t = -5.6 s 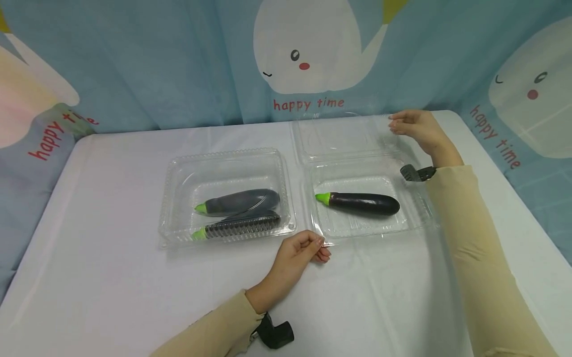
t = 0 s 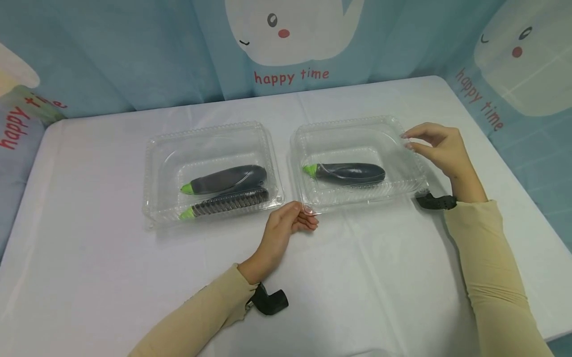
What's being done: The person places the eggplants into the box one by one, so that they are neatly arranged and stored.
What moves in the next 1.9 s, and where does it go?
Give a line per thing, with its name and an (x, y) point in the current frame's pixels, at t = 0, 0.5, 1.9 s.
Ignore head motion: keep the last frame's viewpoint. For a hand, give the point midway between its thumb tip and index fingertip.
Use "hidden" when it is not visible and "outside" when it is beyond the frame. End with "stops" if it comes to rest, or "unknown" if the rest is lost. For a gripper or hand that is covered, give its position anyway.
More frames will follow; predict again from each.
right hand: (404, 141) (400, 139) (406, 158)

